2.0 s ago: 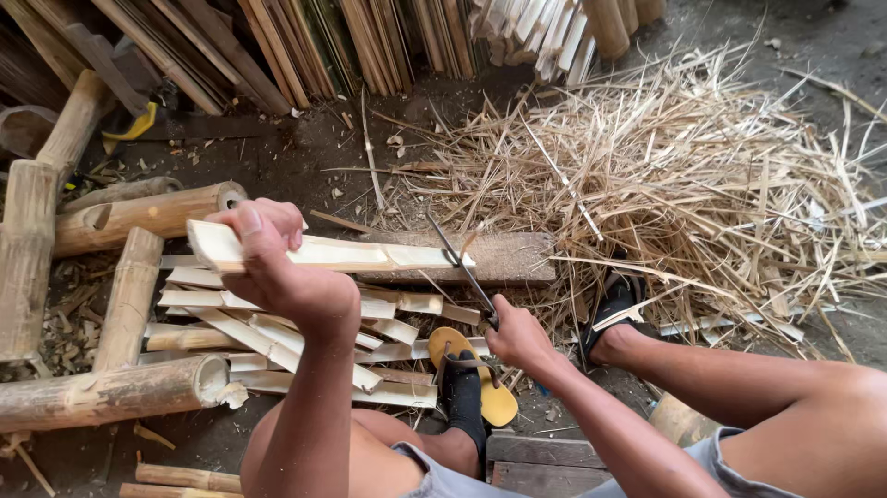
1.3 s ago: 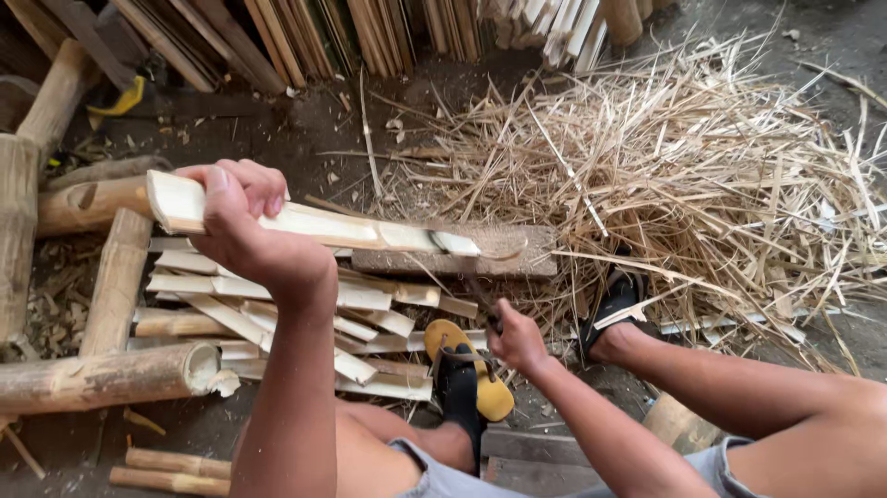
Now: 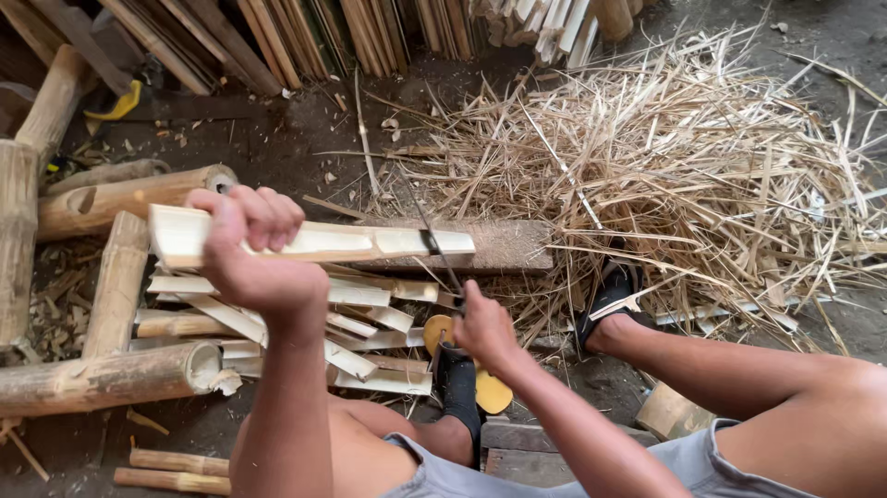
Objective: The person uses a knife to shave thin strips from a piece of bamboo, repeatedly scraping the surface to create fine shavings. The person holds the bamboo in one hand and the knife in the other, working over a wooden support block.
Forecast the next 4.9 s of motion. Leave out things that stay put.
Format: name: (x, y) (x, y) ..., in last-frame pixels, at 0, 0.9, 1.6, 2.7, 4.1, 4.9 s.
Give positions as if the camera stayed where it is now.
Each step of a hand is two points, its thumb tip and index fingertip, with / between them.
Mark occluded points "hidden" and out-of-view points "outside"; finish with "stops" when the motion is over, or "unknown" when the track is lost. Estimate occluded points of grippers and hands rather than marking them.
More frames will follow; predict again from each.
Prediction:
long knife with a black handle: (438, 249) (489, 268) (482, 267) (485, 267) (483, 267) (471, 252)
split bamboo slat with a node: (322, 242) (319, 245) (310, 230) (321, 245) (301, 230) (313, 189)
left hand: (233, 209)/(244, 230) (175, 205)/(240, 207) (175, 202)/(236, 196) (211, 177)/(247, 201) (171, 160)/(214, 179) (270, 148)/(249, 148)
right hand: (462, 325)/(466, 309) (510, 310)/(517, 296) (494, 326)/(506, 314) (498, 311)/(503, 298) (493, 316)/(504, 303) (504, 301)/(505, 282)

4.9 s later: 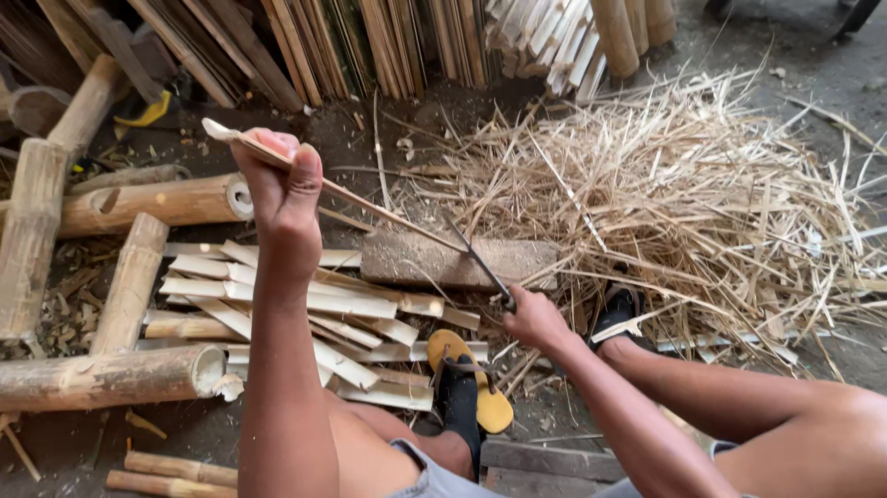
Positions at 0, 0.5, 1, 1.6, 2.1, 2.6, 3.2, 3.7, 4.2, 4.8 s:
long knife with a black handle: (481, 264) (440, 223) (487, 257) (465, 253) (244, 338) (220, 390) (210, 305) (280, 270) (454, 269) (487, 264)
split bamboo slat with a node: (340, 192) (351, 182) (333, 168) (265, 161) (132, 370) (200, 451) (207, 466) stops
pale split bamboo slat: (236, 321) (236, 321) (236, 321) (236, 321) (236, 321) (236, 321) (20, 374) outside (287, 197) (445, 227)
left hand: (306, 151)/(287, 150) (337, 145)/(312, 149) (291, 115)/(238, 102) (377, 186)/(387, 196) (171, 368)/(161, 384) (219, 431)/(197, 448) (250, 354)/(269, 357) (191, 297)/(197, 290) (408, 232)/(398, 227) (418, 142)/(411, 153)
right hand: (512, 314)/(513, 296) (484, 312)/(489, 293) (508, 321)/(511, 309) (484, 314)/(490, 304) (309, 372)/(309, 352) (278, 398)/(284, 383) (265, 350)/(279, 339) (328, 333)/(340, 321) (477, 335)/(489, 318) (513, 326)/(522, 312)

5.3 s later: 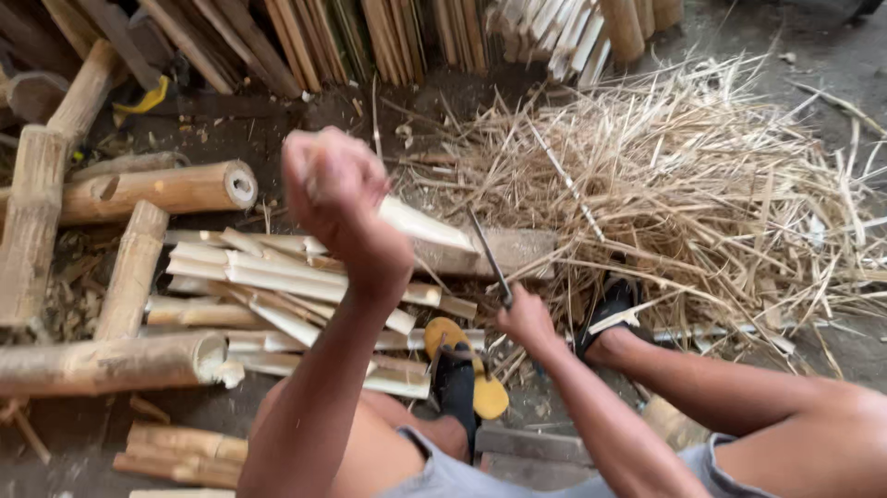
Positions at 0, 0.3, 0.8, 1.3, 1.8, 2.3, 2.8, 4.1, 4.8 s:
long knife with a black handle: (491, 259) (450, 263) (379, 251) (435, 244) (450, 241) (458, 245) (475, 272) (502, 264) (518, 275)
pale split bamboo slat: (395, 216) (366, 243) (368, 251) (364, 232) (347, 234) (340, 220) (342, 212) (369, 207) (374, 244)
left hand: (323, 163)/(353, 190) (305, 227)/(321, 221) (285, 231)/(299, 233) (259, 203)/(278, 200) (231, 193)/(246, 191) (208, 179)/(230, 181) (221, 173)/(246, 176) (268, 166)/(284, 176) (250, 209)/(280, 206)
right hand: (497, 319)/(506, 303) (483, 339)/(493, 323) (454, 342)/(468, 321) (472, 323)/(485, 311) (478, 308)/(479, 289) (484, 307)/(492, 297) (495, 318)/(505, 311) (516, 326)/(529, 309) (523, 315)/(535, 304)

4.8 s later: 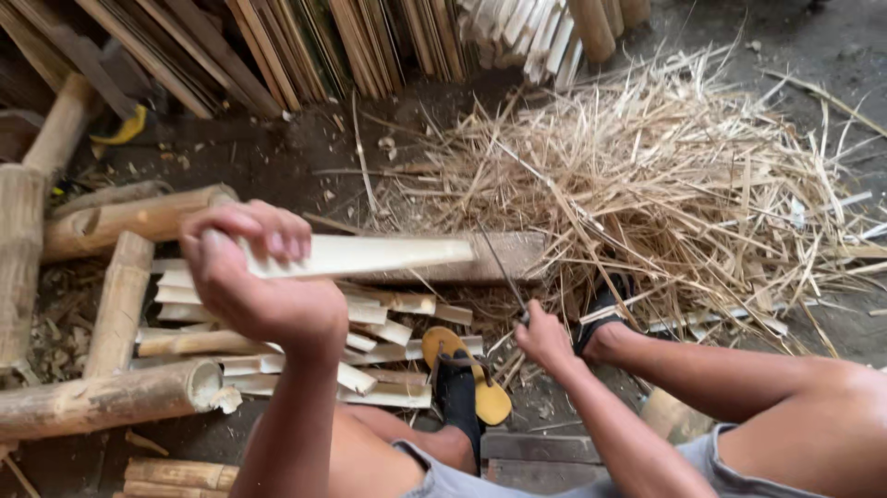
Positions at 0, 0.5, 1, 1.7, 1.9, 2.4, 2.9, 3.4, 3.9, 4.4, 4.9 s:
long knife with a black handle: (504, 273) (422, 236) (368, 243) (430, 237) (385, 240) (484, 250) (438, 252) (386, 245) (457, 258) (400, 254) (442, 253)
pale split bamboo slat: (353, 255) (388, 260) (384, 262) (353, 249) (348, 245) (328, 236) (358, 250) (348, 243) (327, 240) (361, 238) (335, 236)
left hand: (220, 229)/(251, 224) (297, 254)/(305, 259) (281, 253)/(295, 260) (222, 229)/(245, 240) (223, 231)/(242, 243) (184, 208)/(224, 223) (203, 236)/(299, 249) (184, 221)/(281, 245) (161, 194)/(228, 227) (283, 206)/(304, 247) (221, 183)/(246, 226)
right hand: (513, 311)/(524, 300) (459, 329)/(472, 312) (448, 322)/(457, 304) (462, 313)/(464, 298) (459, 308)/(463, 294) (493, 307)/(502, 300) (475, 331)/(483, 312) (451, 334)/(462, 316) (479, 319)/(489, 303) (471, 344)/(482, 325) (473, 322)/(483, 302)

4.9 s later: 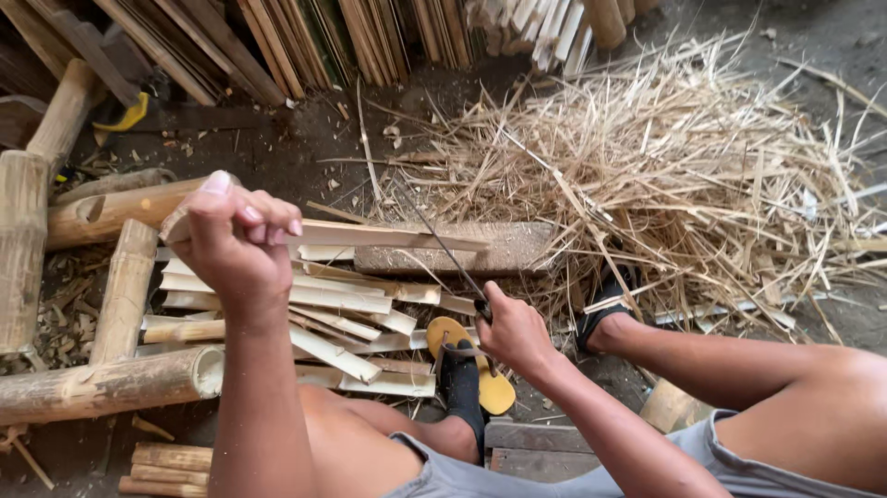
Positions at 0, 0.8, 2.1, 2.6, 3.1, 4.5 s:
long knife with a black handle: (443, 249) (482, 252) (454, 244) (499, 263) (443, 230) (503, 263)
pale split bamboo slat: (333, 234) (317, 219) (326, 201) (323, 204) (360, 215) (390, 201)
left hand: (217, 182)/(243, 225) (187, 168)/(215, 209) (252, 168)/(238, 180) (246, 164)/(234, 172) (324, 181)/(301, 191) (224, 165)/(305, 168)
right hand: (475, 318)/(485, 299) (500, 311)/(505, 296) (490, 315)/(497, 295) (516, 310)/(523, 296) (474, 318)/(480, 306) (521, 304)/(527, 297)

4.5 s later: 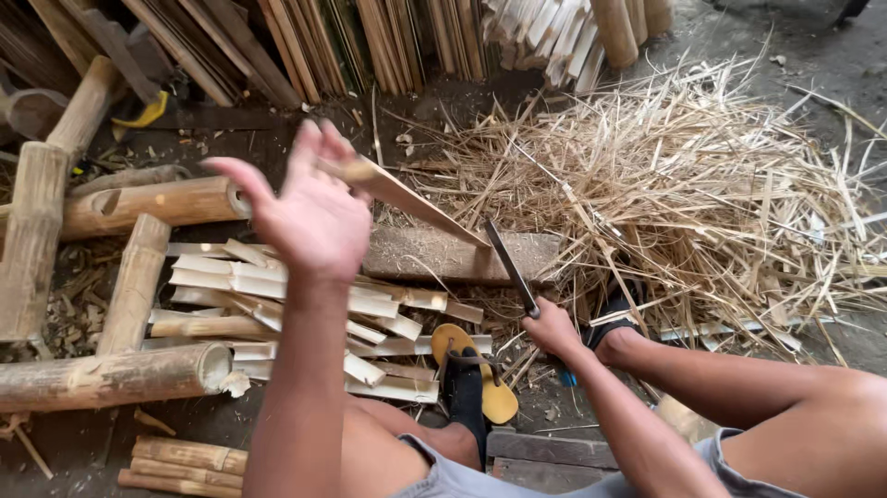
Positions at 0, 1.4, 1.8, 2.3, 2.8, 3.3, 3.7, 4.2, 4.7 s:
long knife with a black handle: (511, 270) (442, 245) (471, 244) (501, 261) (441, 255) (456, 254) (486, 255) (493, 265) (403, 235)
pale split bamboo slat: (409, 202) (350, 224) (347, 224) (340, 213) (352, 233) (329, 225) (336, 223) (339, 230) (352, 218)
left hand: (253, 158)/(328, 166) (202, 187)/(264, 221) (194, 181)/(258, 218) (187, 173)/(245, 209) (236, 189)/(264, 231) (179, 178)/(223, 222) (208, 181)/(256, 227) (183, 190)/(245, 189) (253, 157)/(288, 210)
right hand: (527, 312)/(534, 306) (465, 316)/(476, 302) (486, 303)/(493, 294) (499, 306)/(509, 295) (455, 313)/(468, 297) (468, 306)/(478, 293) (487, 308)/(497, 296) (509, 311)/(519, 302) (467, 323)/(475, 307)

